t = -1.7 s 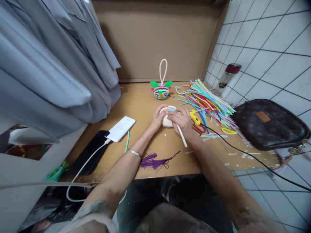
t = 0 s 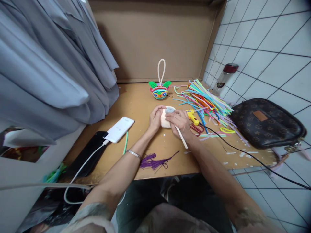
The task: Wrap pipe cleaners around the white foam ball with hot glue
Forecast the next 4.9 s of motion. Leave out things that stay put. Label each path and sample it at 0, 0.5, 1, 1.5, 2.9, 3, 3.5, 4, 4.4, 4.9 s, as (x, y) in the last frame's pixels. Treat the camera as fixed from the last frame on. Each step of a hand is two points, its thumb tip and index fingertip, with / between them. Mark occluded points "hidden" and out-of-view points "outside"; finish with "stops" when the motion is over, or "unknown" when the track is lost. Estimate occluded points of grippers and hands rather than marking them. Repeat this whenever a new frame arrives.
cream pipe cleaner: (181, 137) (185, 131) (185, 130) (186, 129) (184, 130) (184, 130) (184, 129) (178, 127) (164, 120) (149, 106)
left hand: (162, 110)/(165, 110) (166, 110)/(169, 110) (166, 112)/(170, 112) (173, 122)/(172, 111) (175, 123)/(172, 110) (174, 123)/(172, 110) (175, 121)/(170, 109) (174, 121)/(167, 107) (171, 124)/(166, 108) (169, 123)/(168, 108)
right hand: (169, 119)/(163, 120) (173, 118)/(167, 118) (173, 117)/(167, 118) (175, 119)/(170, 118) (174, 119)/(169, 118) (175, 119)/(169, 118) (174, 120)/(168, 117) (173, 120)/(166, 117) (175, 115)/(175, 107) (167, 119)/(172, 106)

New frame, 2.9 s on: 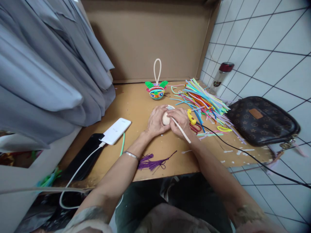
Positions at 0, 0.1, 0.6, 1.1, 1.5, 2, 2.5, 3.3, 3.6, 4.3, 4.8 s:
foam ball wrapped in cream pipe cleaners: (168, 116) (168, 116) (166, 115) (165, 114) (166, 116) (166, 116) (164, 115) (161, 114) (164, 116) stops
cream pipe cleaner: (181, 130) (181, 130) (181, 129) (175, 127) (161, 120) (146, 107) (143, 105) (141, 105) (142, 105) (148, 105) (143, 104)
yellow hot glue gun: (191, 117) (191, 117) (191, 117) (191, 117) (191, 117) (191, 117) (191, 117) (187, 108) (182, 104) (184, 103) (181, 104)
left hand: (172, 123)/(169, 110) (172, 123)/(169, 110) (172, 121)/(167, 109) (171, 121)/(164, 107) (168, 124)/(163, 108) (166, 123)/(165, 108) (168, 124)/(161, 106) (164, 122)/(159, 106) (166, 125)/(163, 107) (169, 125)/(163, 107) (166, 125)/(163, 106)
right hand: (171, 119)/(166, 118) (171, 119)/(165, 118) (171, 120)/(164, 117) (169, 120)/(163, 117) (171, 115)/(171, 107) (164, 119)/(169, 106) (174, 111)/(176, 103) (186, 112)/(192, 110) (182, 109)/(187, 106) (184, 109)/(189, 104) (182, 110)/(187, 105)

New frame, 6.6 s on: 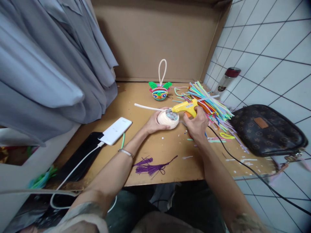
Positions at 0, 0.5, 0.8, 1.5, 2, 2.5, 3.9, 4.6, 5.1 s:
cream pipe cleaner: (147, 107) (148, 109) (150, 110) (150, 110) stops
yellow hot glue gun: (186, 107) (186, 109) (187, 107) (188, 108) (189, 107) (188, 107) (188, 108) (188, 108) (193, 107)

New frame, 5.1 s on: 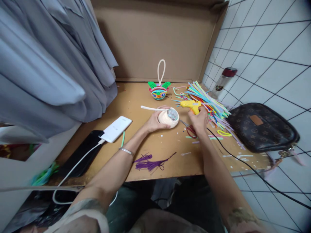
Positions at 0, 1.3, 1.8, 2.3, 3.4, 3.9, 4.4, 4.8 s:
cream pipe cleaner: (152, 109) (184, 115) (184, 115) (182, 115) (178, 117) stops
yellow hot glue gun: (191, 106) (194, 117) stops
right hand: (189, 111)/(193, 110) (173, 112)/(172, 114) (172, 113)/(172, 116) (171, 115)/(171, 118) (168, 117)/(167, 120) stops

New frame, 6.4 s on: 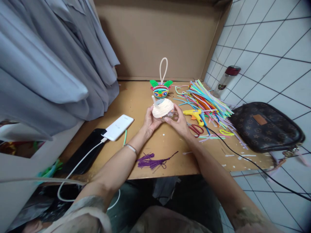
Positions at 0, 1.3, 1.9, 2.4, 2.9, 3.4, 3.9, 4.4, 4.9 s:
foam ball wrapped in cream pipe cleaners: (163, 109) (170, 112) (171, 114) (171, 115) (170, 115) (170, 115) (171, 114) (170, 115) (168, 117)
cream pipe cleaner: (155, 102) (184, 120) (189, 120) (188, 122) (188, 122) (188, 121) (187, 119) (188, 120) (184, 123)
left hand: (155, 105)/(161, 104) (169, 113)/(166, 105) (167, 113)/(167, 107) (165, 111)/(164, 110) (165, 109)/(162, 109) (166, 109)/(162, 107) (168, 113)/(164, 107) (167, 112)/(163, 108) (164, 107)/(161, 108)
right hand: (163, 119)/(171, 103) (169, 115)/(174, 103) (170, 115)/(176, 103) (168, 118)/(175, 104) (167, 118)/(174, 104) (167, 118)/(175, 104) (170, 114)/(175, 103) (169, 115)/(174, 103) (165, 123)/(169, 105)

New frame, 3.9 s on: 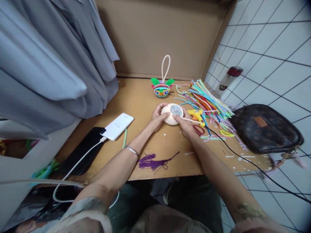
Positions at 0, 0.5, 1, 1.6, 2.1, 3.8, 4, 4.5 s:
cream pipe cleaner: (189, 120) (189, 120) (186, 123) (189, 120) (189, 119) (174, 117) (170, 113) (174, 115)
left hand: (170, 113)/(166, 106) (169, 112)/(165, 107) (166, 107)/(163, 107) (168, 107)/(166, 106) (171, 112)/(167, 105) (167, 107)/(161, 105) (167, 107)/(164, 107) (166, 111)/(168, 107)
right hand: (172, 114)/(176, 103) (171, 115)/(176, 103) (167, 123)/(171, 104) (170, 115)/(177, 103) (172, 113)/(177, 104) (166, 118)/(173, 105) (167, 117)/(172, 106) (168, 115)/(172, 106)

